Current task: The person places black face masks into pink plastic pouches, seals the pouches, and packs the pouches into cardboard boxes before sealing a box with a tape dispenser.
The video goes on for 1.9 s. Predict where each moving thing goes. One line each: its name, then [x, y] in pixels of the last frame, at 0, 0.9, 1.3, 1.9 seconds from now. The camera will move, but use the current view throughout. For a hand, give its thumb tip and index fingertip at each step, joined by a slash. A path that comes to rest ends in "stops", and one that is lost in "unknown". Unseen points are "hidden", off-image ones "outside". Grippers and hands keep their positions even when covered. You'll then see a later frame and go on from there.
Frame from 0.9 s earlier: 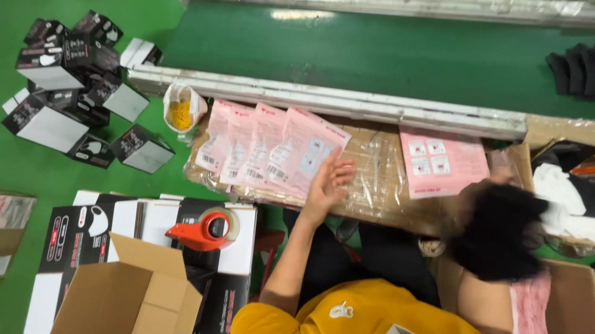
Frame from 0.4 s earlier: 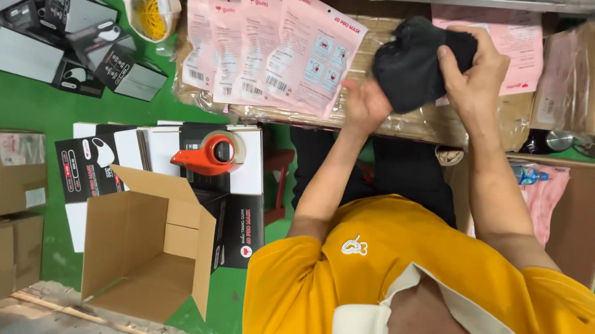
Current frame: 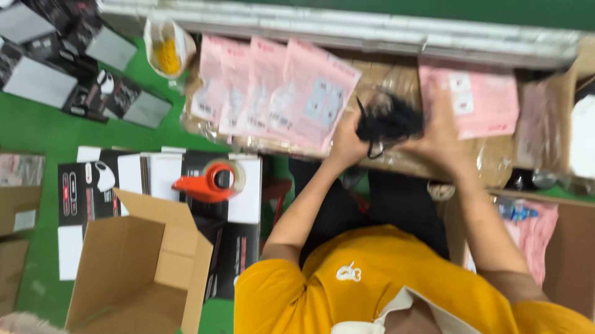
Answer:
stack of black face masks: [390, 122] [564, 209] [532, 169] [507, 134]
pink plastic pouch: [470, 100] [452, 124] [461, 123] [471, 108]
left hand: [383, 131]/[374, 93] [460, 144]/[461, 140] [469, 154]/[477, 148] [511, 153]/[525, 113]
right hand: [391, 149]/[430, 77] [555, 214]/[570, 201] [499, 168]/[521, 154] [511, 148]/[514, 132]

